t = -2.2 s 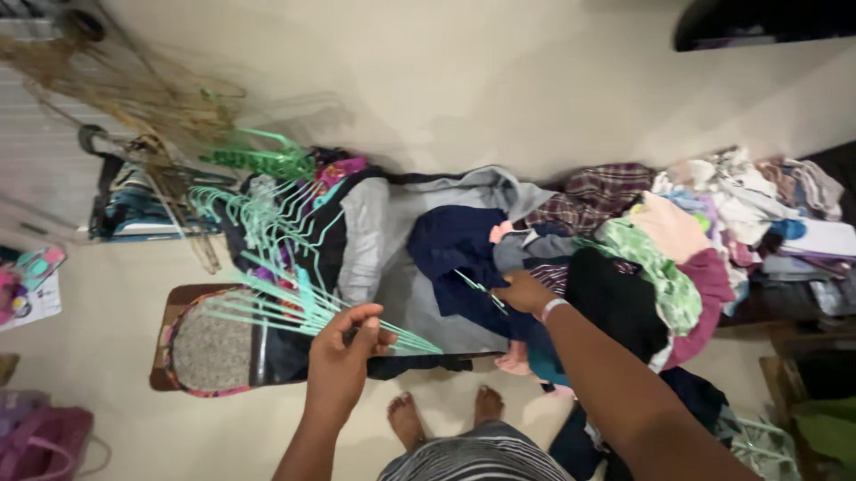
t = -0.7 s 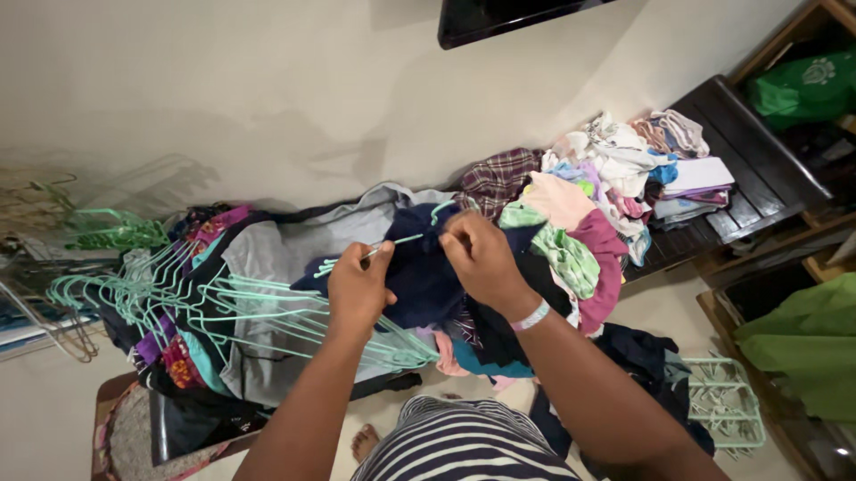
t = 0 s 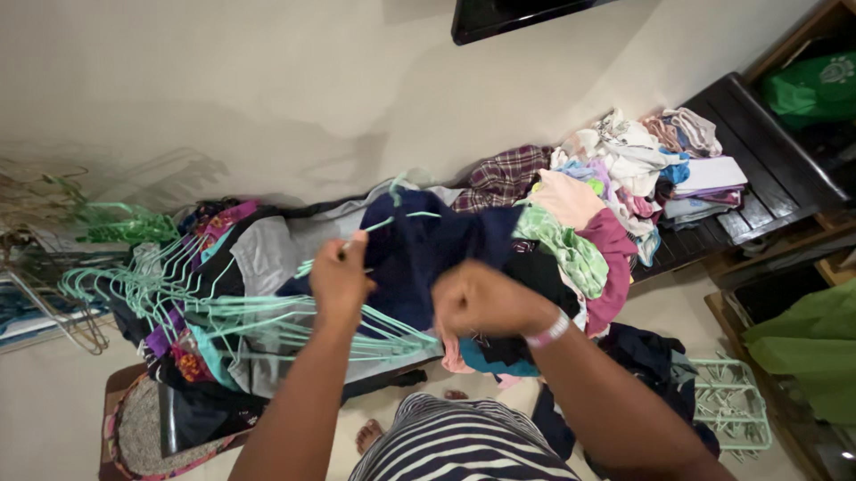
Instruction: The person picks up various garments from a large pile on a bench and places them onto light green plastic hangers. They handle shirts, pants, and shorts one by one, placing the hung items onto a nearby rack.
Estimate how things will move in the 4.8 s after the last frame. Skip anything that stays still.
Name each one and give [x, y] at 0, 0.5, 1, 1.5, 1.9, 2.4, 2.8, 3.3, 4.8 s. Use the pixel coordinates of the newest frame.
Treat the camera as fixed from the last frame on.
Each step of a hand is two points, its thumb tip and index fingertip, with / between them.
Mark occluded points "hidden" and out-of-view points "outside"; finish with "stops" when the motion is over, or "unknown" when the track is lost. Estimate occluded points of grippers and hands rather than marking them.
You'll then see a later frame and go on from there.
bunch of light green hangers: [314, 331] [308, 317] [296, 312] [397, 335] [379, 324] [375, 326] [343, 297] [343, 312] [392, 294]
navy blue garment: [421, 254] [425, 290] [407, 290] [430, 295] [420, 302] stops
light green plastic hanger: [395, 218] [411, 242] [413, 242] [425, 207] [458, 228] [353, 268] [407, 297] [404, 283] [402, 347]
left hand: [360, 233]/[360, 251] [391, 248]/[383, 267] [356, 245]/[353, 260] [346, 231]/[350, 253] [387, 240]/[384, 263] [299, 214]/[317, 254] [341, 204]/[348, 238] [292, 215]/[338, 228] [359, 272]/[380, 258]
right hand: [441, 326]/[446, 332] [433, 257]/[442, 226] [458, 269]/[467, 259] [453, 278]/[460, 247] [461, 226]/[449, 229] [457, 274]/[448, 269] [395, 265]/[376, 298] [399, 267]/[420, 280] [425, 326]/[435, 317]

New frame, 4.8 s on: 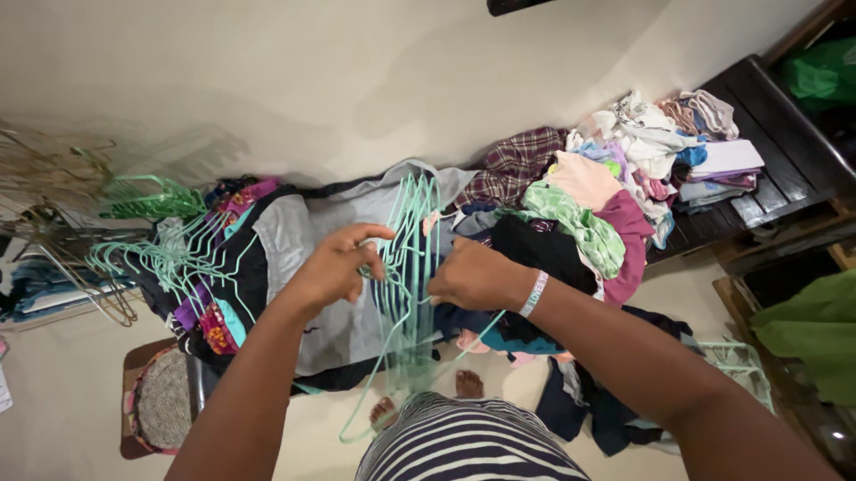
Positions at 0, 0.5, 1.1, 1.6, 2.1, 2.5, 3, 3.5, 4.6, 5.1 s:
bunch of light green hangers: [405, 274] [368, 267] [327, 291] [442, 244] [530, 273] [529, 303] [529, 297] [413, 326] [200, 372] [271, 351]
navy blue garment: [435, 301] [435, 301] [481, 276] [561, 267] [585, 311] outside [690, 333] [648, 349] stops
light green plastic hanger: [415, 327] [401, 311] hidden hidden hidden hidden hidden hidden hidden hidden
grey sweatpants: [334, 254] [334, 254] [334, 254] [334, 254] [334, 254] [334, 254] [334, 254] [334, 254] [334, 254] [235, 221]
light green plastic hanger: hidden hidden hidden hidden hidden hidden hidden hidden [292, 277] [410, 215]
left hand: [372, 252]/[393, 238] [399, 260]/[418, 250] [377, 279]/[384, 246] [473, 267]/[473, 218] [556, 303]/[564, 276] [556, 300]/[558, 282] [526, 289]/[528, 276] [405, 313]/[417, 308] [214, 417]/[237, 400] [240, 390]/[264, 375]
right hand: [438, 307]/[447, 298] [433, 305]/[438, 296] [535, 280]/[540, 261] [677, 239]/[630, 209] [613, 323]/[620, 283] outside [703, 353]/[724, 356] [515, 294]/[509, 295] [289, 310]/[285, 305] [409, 214]/[401, 220]

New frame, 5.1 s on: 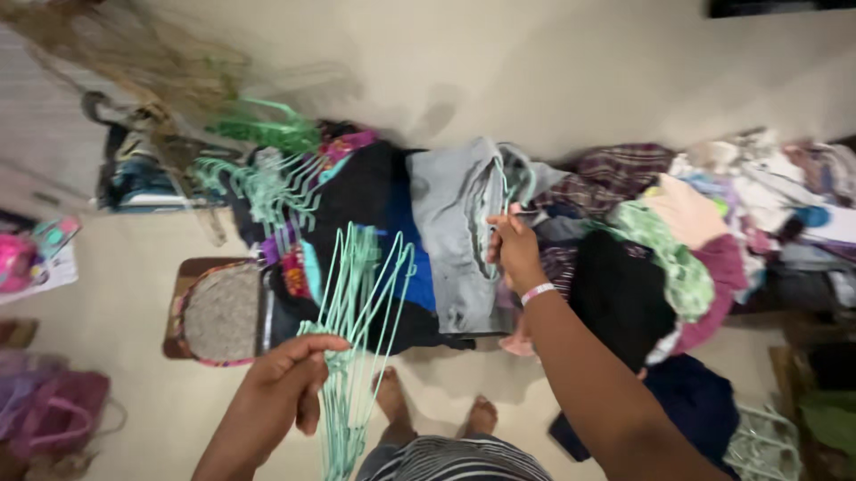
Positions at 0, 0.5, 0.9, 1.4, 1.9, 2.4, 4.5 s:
bunch of light green hangers: [354, 327] [448, 263] [529, 297] [550, 315] [482, 251] [654, 348] [605, 170]
grey sweatpants: [461, 234] [534, 257] [551, 279] [554, 307] [695, 374] outside [629, 116]
light green plastic hanger: [500, 220] [474, 297] [550, 332] [521, 269] [517, 254] [646, 359] [610, 172]
left hand: [320, 358]/[341, 348] [490, 301]/[494, 282] [559, 347]/[551, 345] [530, 312]/[526, 323] [539, 253]/[532, 262] [664, 321]/[658, 335] [676, 109]/[617, 143]
right hand: [500, 219]/[489, 222] [470, 354]/[458, 320] [566, 269]/[558, 219] [637, 272]/[623, 248] outside outside [661, 143]/[669, 117]

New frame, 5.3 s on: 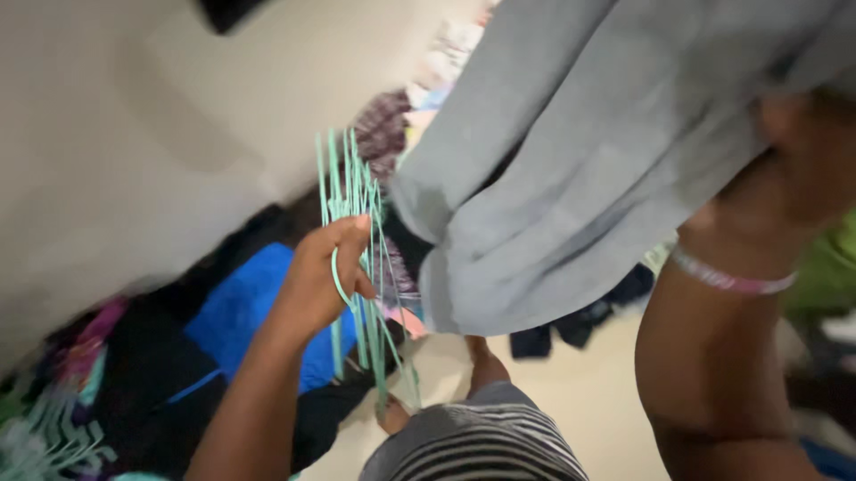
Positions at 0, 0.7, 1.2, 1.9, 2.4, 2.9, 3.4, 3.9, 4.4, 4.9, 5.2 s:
bunch of light green hangers: [354, 247] [625, 220] [601, 244] [503, 285] [368, 335] [245, 434] outside outside outside outside [71, 477]
grey sweatpants: [602, 160] [664, 188] [565, 257] stops
light green plastic hanger: [368, 274] [635, 250] [615, 272] [606, 198] [473, 305] [281, 367] hidden hidden hidden hidden hidden
black and blue pants: [221, 347] [221, 347] [221, 347] [221, 347] [221, 347] [221, 347] [221, 347] [221, 347] [81, 422] [149, 380] [109, 421]
light green plastic hanger: hidden hidden hidden hidden hidden hidden hidden [121, 411] [134, 417] [196, 326] [144, 443]
left hand: [369, 222]/[373, 253] [656, 193]/[629, 219] [641, 217]/[615, 235] [505, 263]/[504, 227] [382, 313]/[380, 281] [262, 428]/[261, 391] outside outside outside outside [185, 445]/[178, 445]
right hand: [713, 125]/[772, 93] [703, 215]/[731, 192] [602, 262]/[589, 259] [593, 230]/[593, 219] [462, 317]/[452, 311] [297, 399]/[281, 390] [191, 395]/[193, 390] [153, 437]/[139, 406] [135, 443]/[147, 430] [202, 352]/[206, 344] outside

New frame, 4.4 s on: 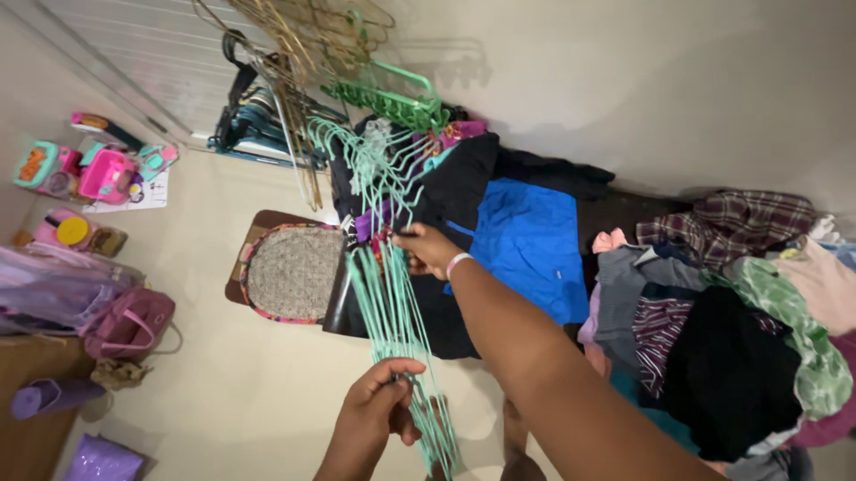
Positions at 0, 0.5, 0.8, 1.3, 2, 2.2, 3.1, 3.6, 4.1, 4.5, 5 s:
bunch of light green hangers: [399, 341] [400, 350] [474, 282] [699, 317] [746, 331] [773, 328] [840, 379] [803, 400] [747, 367] [740, 368] [783, 392]
black and blue pants: [488, 240] [519, 250] [568, 288] [556, 368] [601, 383] [604, 374] [629, 391] [628, 400] [617, 399] [605, 396] [647, 450]
light green plastic hanger: [408, 220] [566, 248] [549, 330] [603, 355] [663, 374] [666, 367] [714, 374] [713, 408] [694, 394] [707, 398] [746, 420]
left hand: [402, 387]/[419, 375] [458, 374]/[453, 348] [551, 358]/[529, 341] [640, 371]/[594, 391] [685, 422]/[647, 412] [685, 410]/[644, 404] [745, 419]/[689, 368] [755, 437]/[697, 409] [715, 368]/[661, 372] [695, 363]/[647, 372] [728, 425]/[682, 408]
right hand: [396, 238]/[399, 234] [547, 268]/[548, 263] [545, 397]/[545, 377] [640, 410]/[634, 406] [663, 432]/[656, 431] [658, 412]/[659, 412] [796, 383]/[818, 364] [804, 409]/[806, 377] [751, 427]/[742, 394] [707, 427]/[696, 393] outside/[824, 456]

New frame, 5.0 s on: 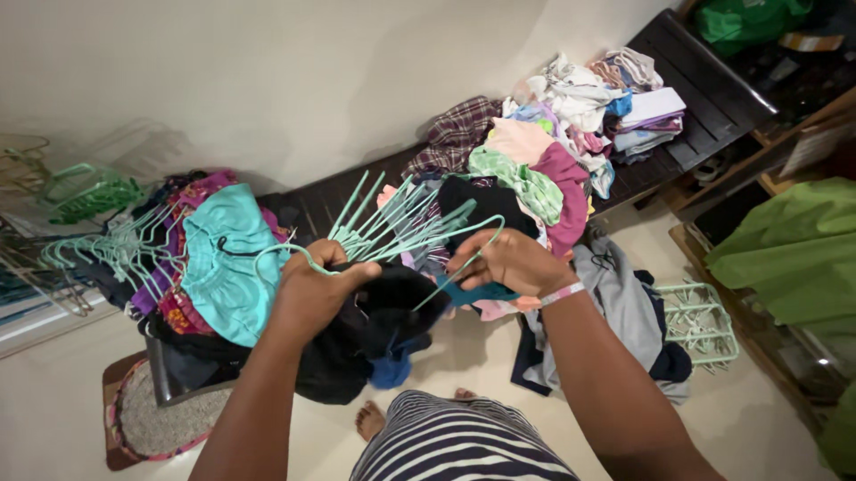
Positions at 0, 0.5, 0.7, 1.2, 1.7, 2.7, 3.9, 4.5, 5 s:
bunch of light green hangers: [388, 227] [414, 231] [441, 208] [447, 165] [425, 220] [491, 250] [390, 285] [328, 306] [197, 373]
black and blue pants: [374, 327] [373, 342] [393, 324] [420, 310] [567, 335] [741, 291] [570, 312] stops
light green plastic hanger: [388, 261] [431, 225] [402, 158] [401, 107] [389, 198] [470, 223] [536, 250] [356, 318] hidden
left hand: [373, 272]/[338, 283] [385, 269]/[379, 280] [379, 229]/[385, 260] [414, 180]/[429, 192] [404, 182]/[411, 205] [476, 231]/[470, 255] [399, 281]/[406, 275] [330, 302]/[321, 304] [220, 388]/[219, 386]
right hand: [484, 254]/[464, 247] [591, 183]/[563, 190] [502, 256]/[500, 216] [471, 322]/[467, 287] [635, 327]/[622, 299] outside [528, 226]/[531, 229] [348, 321]/[326, 294] [259, 314]/[258, 312]

